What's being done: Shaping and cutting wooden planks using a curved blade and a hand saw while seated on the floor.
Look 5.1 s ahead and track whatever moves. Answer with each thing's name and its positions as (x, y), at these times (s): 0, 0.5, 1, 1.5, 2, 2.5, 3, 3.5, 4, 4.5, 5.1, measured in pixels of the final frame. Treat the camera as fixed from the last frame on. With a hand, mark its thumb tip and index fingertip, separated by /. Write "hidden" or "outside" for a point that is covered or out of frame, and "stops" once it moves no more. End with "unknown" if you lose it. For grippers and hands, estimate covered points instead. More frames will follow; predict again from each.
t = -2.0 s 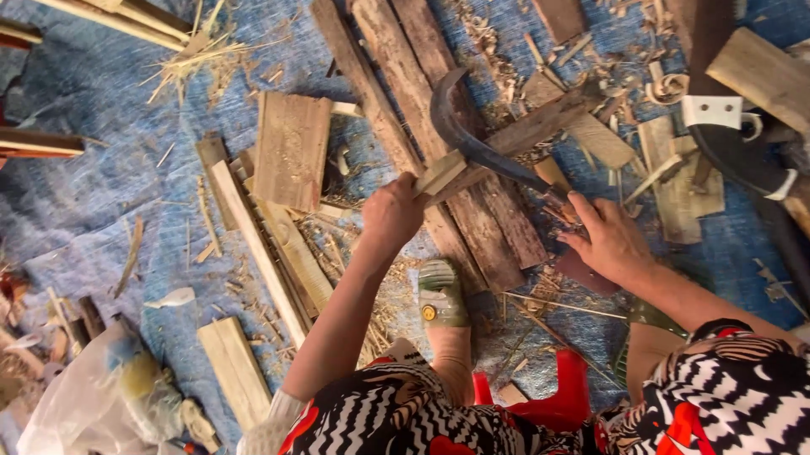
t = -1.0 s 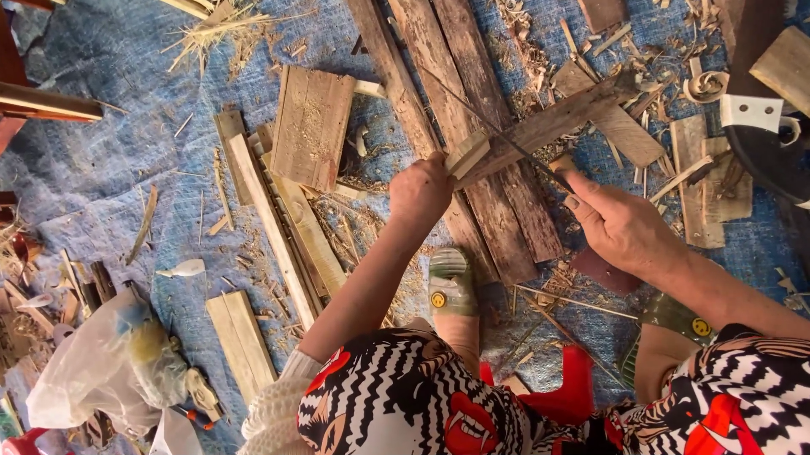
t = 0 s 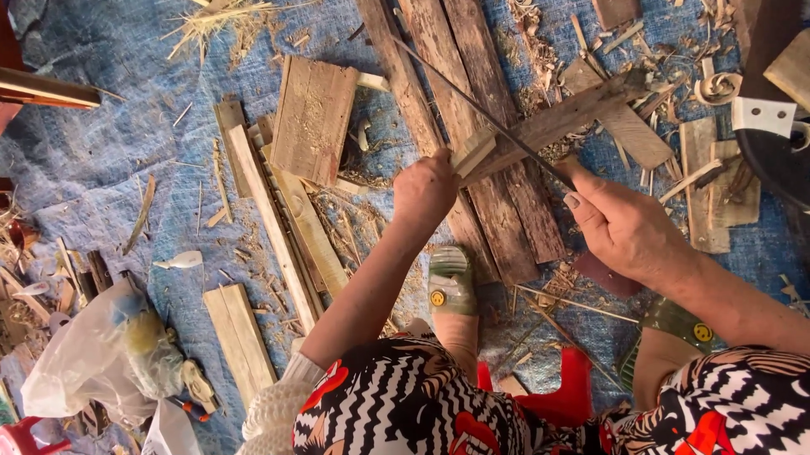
curved sickle blade: (506, 134) (508, 133) (510, 128) (505, 133) (506, 115) (510, 133) (512, 140) (509, 140) (508, 143) (506, 134) (508, 132)
left hand: (449, 165)/(441, 164) (453, 167)/(441, 169) (452, 163)/(442, 169) (452, 164)/(441, 171) (452, 168)/(441, 171) (458, 182)/(446, 171) stops
right hand: (578, 208)/(564, 168) (573, 203)/(563, 164) (577, 199)/(567, 160) (574, 202)/(561, 160) (578, 197)/(565, 159) (565, 192)/(559, 162) (563, 195)/(561, 168) (559, 195)/(557, 173) (558, 190)/(553, 169) (555, 192)/(552, 170) (563, 188)/(556, 164)

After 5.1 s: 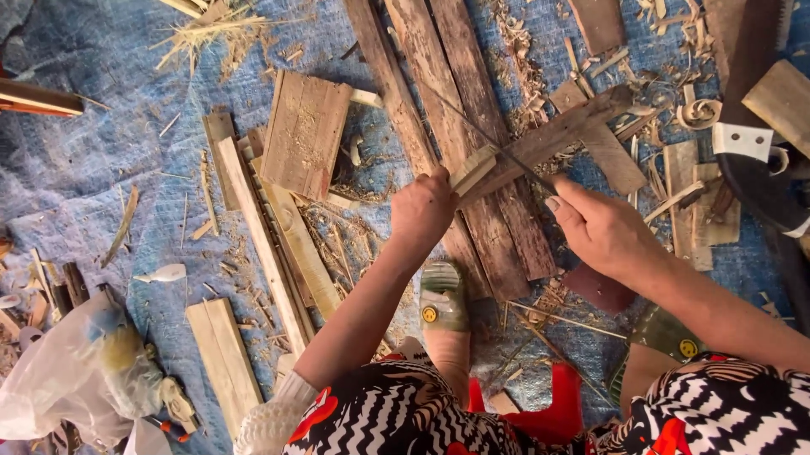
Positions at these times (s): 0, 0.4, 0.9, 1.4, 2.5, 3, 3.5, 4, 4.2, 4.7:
curved sickle blade: (501, 150) (502, 154) (501, 140) (506, 152) (651, 111) (654, 348) (593, 306) (590, 324) (574, 320) (547, 315)
flat wooden board with trimmed corner: (470, 172) (471, 174) (471, 170) (474, 172) (445, 194) (464, 279) (540, 224) (523, 285) (522, 323) (533, 245)
left hand: (451, 197)/(440, 191) (451, 195)/(440, 190) (449, 192)/(441, 186) (449, 191)/(445, 186) (405, 180)/(394, 144) (493, 269)/(514, 199) (513, 247)/(492, 228) (524, 296)/(549, 286) (525, 319)/(563, 308) (498, 256)/(487, 278)
right hand: (555, 205)/(548, 182) (551, 203)/(550, 183) (550, 193)/(552, 184) (559, 200)/(556, 176) (679, 240)/(677, 214) outside/(691, 174) (655, 452)/(630, 162) (653, 447)/(593, 269) (637, 438)/(590, 264) (614, 421)/(590, 209)

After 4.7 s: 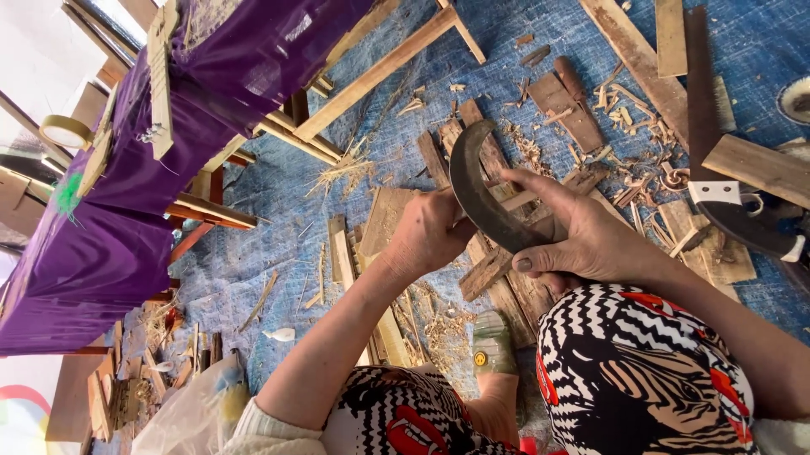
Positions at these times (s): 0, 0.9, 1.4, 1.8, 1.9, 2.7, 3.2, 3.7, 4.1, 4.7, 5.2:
curved sickle blade: (483, 212) (488, 213) (490, 210) (489, 208) (490, 211) (519, 197) (511, 206) (504, 209) (509, 215) (536, 207) (519, 211)
flat wooden board with trimmed corner: (494, 209) (476, 230) (487, 234) (481, 242) (482, 241) (534, 273) (491, 214) (495, 212) (492, 231) (473, 241) (481, 200)
left hand: (478, 217)/(471, 227) (485, 234)/(484, 224) (485, 239)/(489, 237) (486, 214)/(451, 218) (486, 214)/(450, 216) (532, 275)/(513, 264) (492, 225)/(489, 205) (499, 217)/(498, 207) (507, 239)/(515, 221) (531, 237)/(540, 225) (515, 214)/(512, 209)
right hand: (523, 268)/(501, 171) (527, 270)/(500, 200) (527, 266)/(504, 210) (525, 259)/(509, 179) (524, 261)/(508, 180) (555, 255)/(528, 198) (547, 267)/(523, 181) (541, 271)/(523, 174) (547, 233)/(530, 206) (565, 225)/(546, 213) (554, 251)/(533, 182)

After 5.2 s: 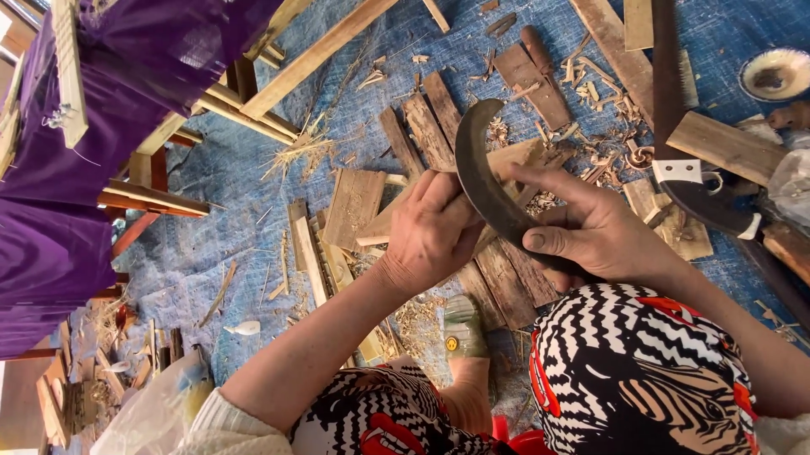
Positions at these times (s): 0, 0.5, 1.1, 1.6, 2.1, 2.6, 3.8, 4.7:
curved sickle blade: (491, 202) (494, 207) (489, 209) (488, 215) (488, 217) (489, 213) (485, 226) (476, 238)
flat wooden board with trimmed corner: (449, 192) (459, 213) (475, 242) (475, 254) (490, 260) (493, 277) (484, 252) (469, 247)
left hand: (488, 206)/(483, 201) (498, 241)/(515, 225) (474, 210)/(475, 190) (472, 222)/(468, 207) (488, 240)/(477, 230) (506, 259)/(497, 233) (491, 248)/(489, 246) (481, 258)/(479, 260)
right hand: (530, 245)/(504, 169) (535, 222)/(525, 212) (523, 244)/(503, 173) (525, 248)/(501, 192) (523, 245)/(501, 209) (525, 241)/(504, 213) (525, 254)/(502, 214) (522, 272)/(499, 227)

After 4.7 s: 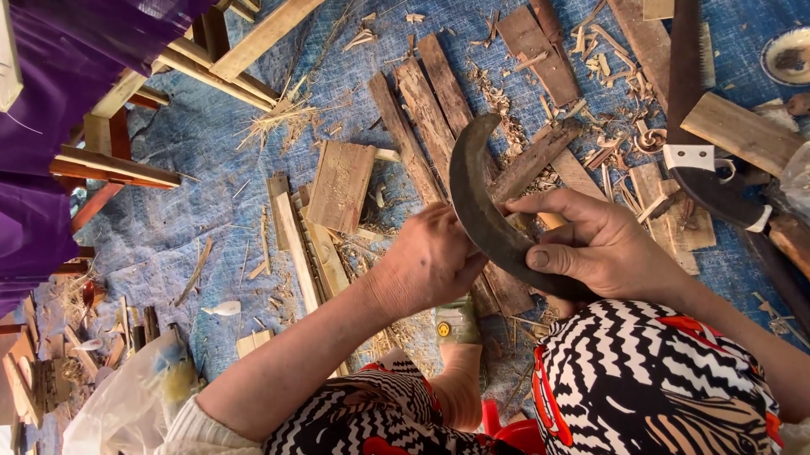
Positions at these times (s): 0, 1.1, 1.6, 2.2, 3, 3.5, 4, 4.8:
curved sickle blade: (483, 225) (479, 221) (483, 212) (489, 207) (511, 208) (508, 214) (502, 222) (494, 212)
flat wooden board with trimmed corner: (475, 234) (460, 225) (447, 196) (452, 217) (475, 241) (474, 247) (492, 267) (488, 269)
left hand: (487, 246)/(485, 248) (486, 247)/(484, 247) (487, 228)/(491, 195) (498, 238)/(499, 229) (492, 204)/(494, 182) (492, 213)/(490, 194) (491, 241)/(487, 225) (495, 250)/(495, 236)
right hand: (535, 264)/(509, 213) (529, 260)/(508, 215) (526, 246)/(504, 186) (538, 244)/(509, 198) (552, 275)/(513, 171) (547, 286)/(515, 177) (546, 293)/(517, 206) (537, 280)/(514, 208)

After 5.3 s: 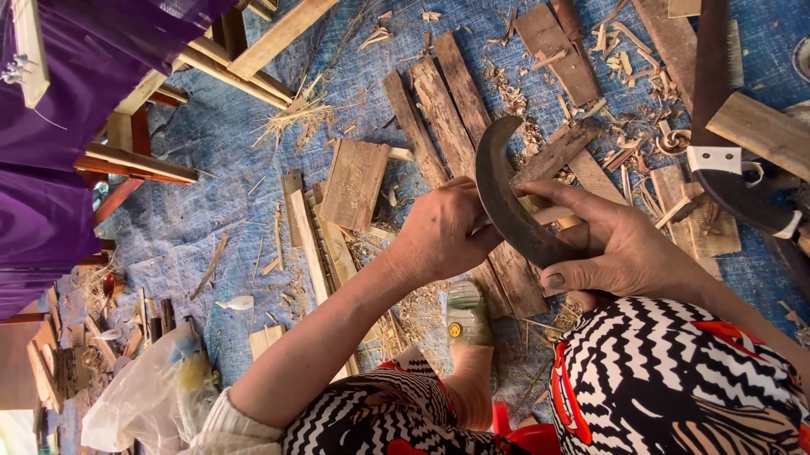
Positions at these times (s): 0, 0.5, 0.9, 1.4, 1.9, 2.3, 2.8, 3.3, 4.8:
curved sickle blade: (509, 217) (502, 229) (506, 231) (507, 222) (513, 226) (511, 226) (514, 206) (552, 200) (524, 217)
flat wooden board with trimmed corner: (506, 227) (496, 242) (499, 251) (522, 234) (498, 218) (501, 224) (545, 257) (496, 250) (500, 216)
left hand: (499, 224)/(480, 236) (507, 242)/(507, 240) (513, 258)/(520, 236) (509, 241)/(515, 231) (516, 236)/(528, 212) (519, 253)/(518, 244) (530, 264)/(532, 254) (479, 211)/(481, 199) (531, 250)/(545, 206)
right hand: (550, 286)/(522, 186) (553, 300)/(521, 213) (552, 299)/(527, 223) (555, 292)/(525, 208) (563, 296)/(531, 199) (562, 299)/(535, 216) (557, 275)/(542, 220) (591, 250)/(560, 188) (568, 288)/(544, 204)

